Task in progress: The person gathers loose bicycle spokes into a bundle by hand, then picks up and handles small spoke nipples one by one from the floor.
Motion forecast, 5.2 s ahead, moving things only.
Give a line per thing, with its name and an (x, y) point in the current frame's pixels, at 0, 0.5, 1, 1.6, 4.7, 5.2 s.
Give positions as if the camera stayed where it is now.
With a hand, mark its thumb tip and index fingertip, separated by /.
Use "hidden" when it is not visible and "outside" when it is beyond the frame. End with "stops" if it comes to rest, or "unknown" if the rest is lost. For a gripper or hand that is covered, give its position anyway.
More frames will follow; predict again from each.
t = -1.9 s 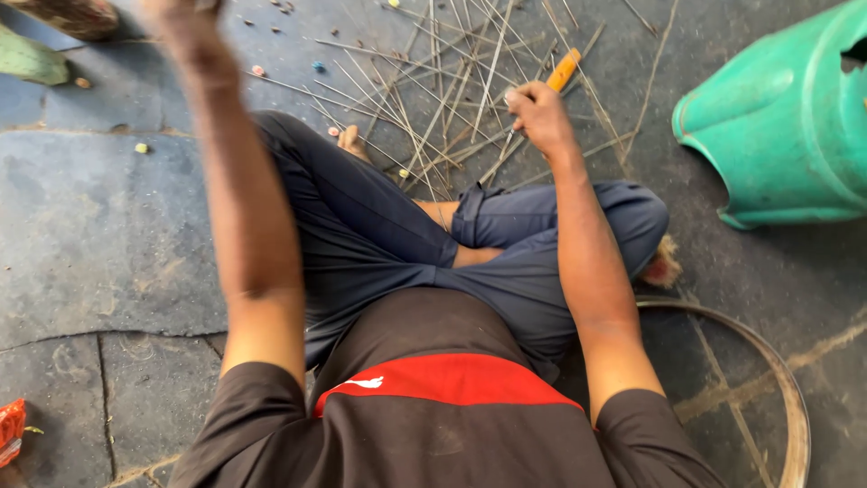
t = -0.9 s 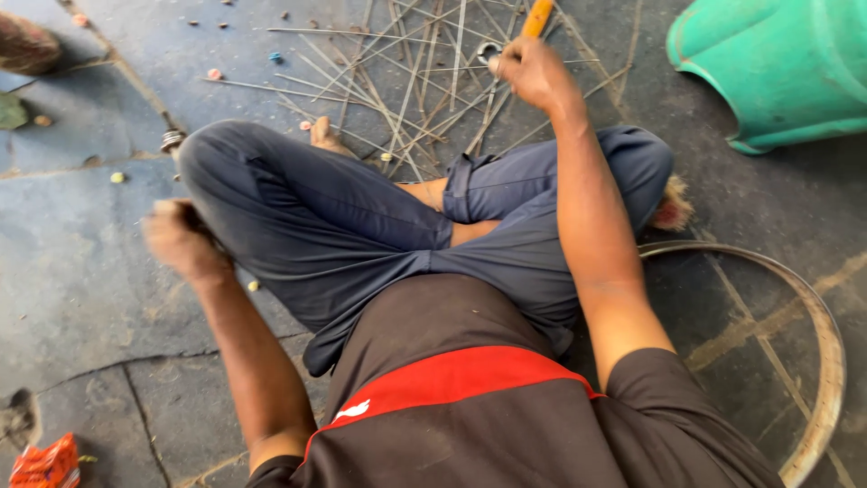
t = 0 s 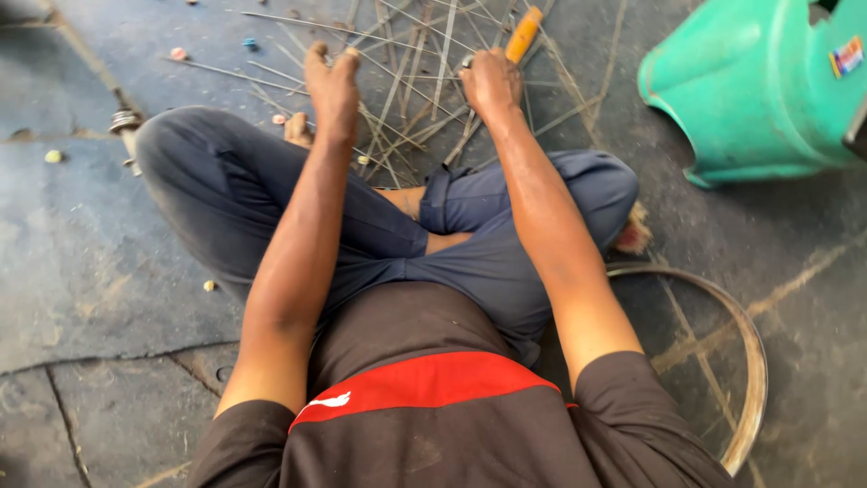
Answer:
round metal spoke wrench: (467, 62) (467, 62) (456, 39) (74, 125) hidden hidden
left hand: (348, 55)/(323, 44) (364, 52)/(331, 38) (374, 43)/(355, 38) outside/(4, 121) unknown
right hand: (463, 71)/(477, 71) (461, 54)/(471, 55) (428, 61)/(443, 37) (444, 40)/(447, 38) (302, 121)/(313, 112) (345, 98)/(354, 95)

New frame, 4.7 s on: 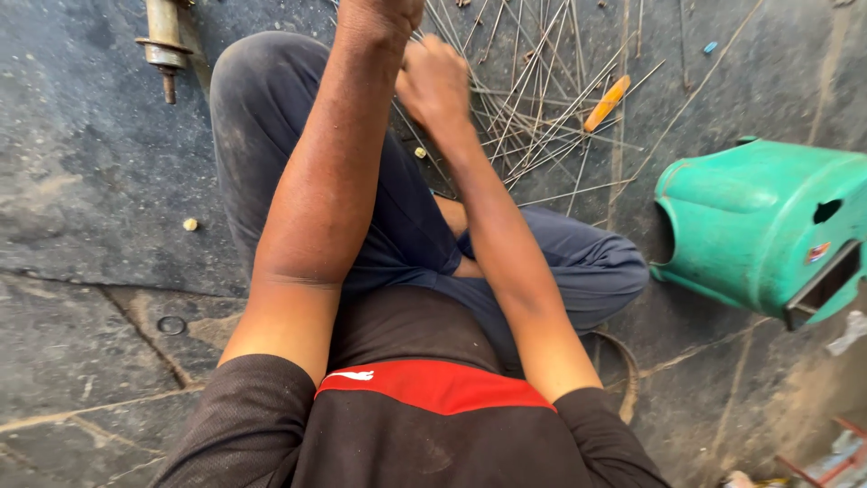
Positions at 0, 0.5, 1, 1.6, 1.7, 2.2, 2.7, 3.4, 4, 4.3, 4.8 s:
orange-handled screwdriver: (607, 103) (607, 103) (611, 110) (617, 118) (624, 136) stops
large bundle of metal spokes: (528, 102) (528, 102) (528, 102) (547, 99) (548, 90) (531, 89) (547, 97) (827, 229) (753, 208) (747, 191) (768, 208)
right hand: (396, 68)/(410, 63) (447, 67)/(456, 68) (578, 73)/(603, 67) (524, 67)/(545, 50) (526, 67)/(547, 53) (504, 62)/(506, 57) (485, 73)/(507, 54) (695, 122)/(698, 109) (632, 87)/(629, 79) (622, 72)/(622, 71) (629, 72)/(653, 66)

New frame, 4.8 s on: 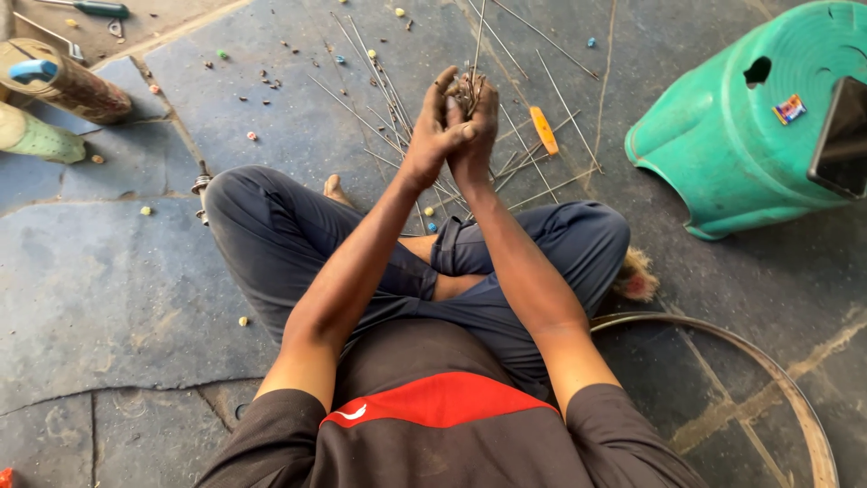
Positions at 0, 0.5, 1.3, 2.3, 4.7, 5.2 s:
large bundle of metal spokes: (466, 95) (438, 99) (442, 132) hidden hidden hidden
small bunch of metal spokes: hidden hidden hidden (427, 177) (442, 137) (427, 150)
left hand: (477, 131)/(454, 69) (466, 123)/(447, 82) (473, 154)/(468, 101) unknown
right hand: (452, 98)/(470, 83) (435, 117)/(457, 89) (433, 136)/(432, 131) (454, 203)/(456, 162) (448, 147)/(451, 147) (426, 161)/(437, 155)

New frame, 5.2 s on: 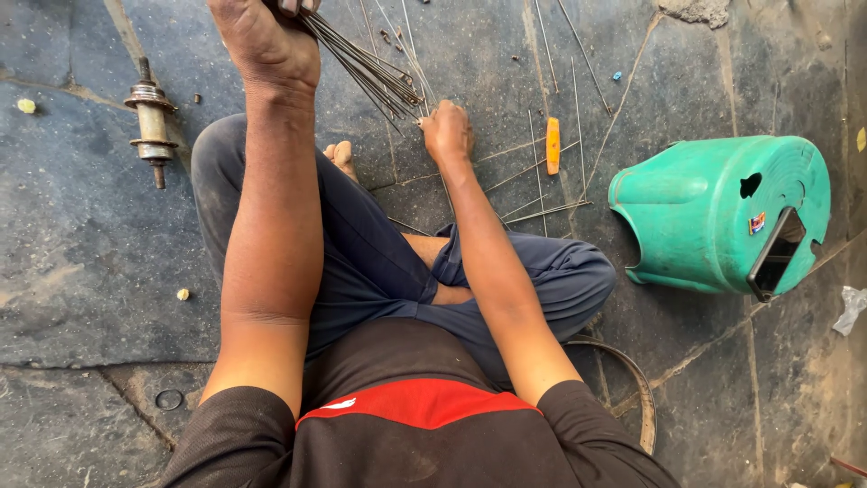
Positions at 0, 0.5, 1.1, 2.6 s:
small bunch of metal spokes: (429, 108) (435, 104) (477, 93) (458, 96)
right hand: (423, 119)/(436, 118) (439, 109)/(443, 107) (461, 104)/(468, 111) (445, 108)/(457, 107)

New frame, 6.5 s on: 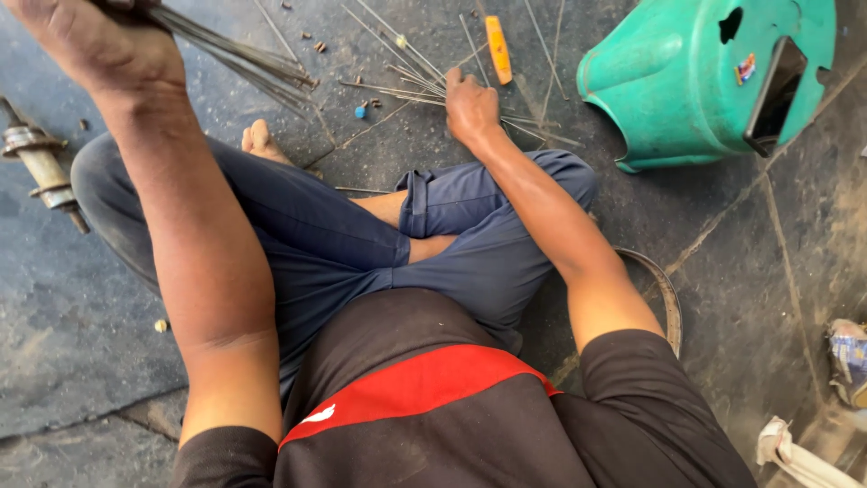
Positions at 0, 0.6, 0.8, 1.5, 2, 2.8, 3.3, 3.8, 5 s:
large bundle of metal spokes: hidden (167, 20) (167, 17) (158, 17) (163, 20) (164, 16) (173, 17) (264, 34) (322, 26)
small bunch of metal spokes: (444, 92) (462, 81) (452, 90) (453, 79) (455, 78) (438, 64) (505, 18) (511, 72) hidden
right hand: (458, 107)/(460, 81) (469, 92)/(479, 79) (457, 115)/(471, 87) (462, 94)/(467, 82) (465, 91)/(464, 82) (446, 81)/(447, 70) (493, 29)/(499, 29) (505, 44)/(490, 57) (317, 112)/(318, 96)

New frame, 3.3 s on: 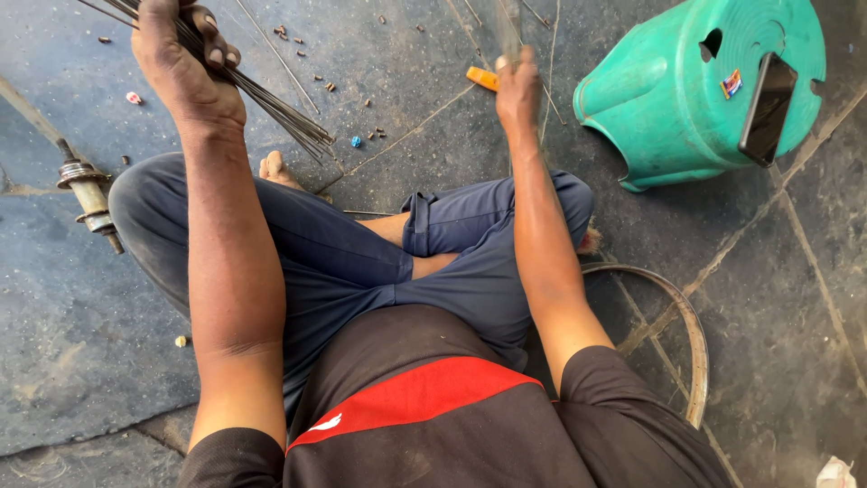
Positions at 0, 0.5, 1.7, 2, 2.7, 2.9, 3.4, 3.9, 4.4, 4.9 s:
large bundle of metal spokes: (224, 68) (297, 76) (346, 66) (365, 89) (339, 74) (339, 85) (367, 93) (283, 74) (240, 60) (230, 33)
small bunch of metal spokes: (512, 47) (517, 93) hidden hidden hidden hidden hidden hidden hidden hidden
left hand: outside/(184, 9) (308, 47)/(316, 54) (386, 76)/(378, 86) (407, 104)/(385, 104) (373, 75)/(362, 57) (381, 81)/(379, 77) (409, 97)/(400, 87) (282, 22)/(290, 36) (244, 2)/(253, 25) outside/(237, 3)
right hand: (502, 58)/(507, 58) (510, 69)/(497, 81) (343, 142)/(344, 128) (335, 140)/(336, 116) (340, 157)/(353, 101) (335, 151)/(351, 107) (334, 155)/(352, 109) (342, 149)/(343, 110) (315, 112)/(332, 104) (338, 125)/(348, 127)

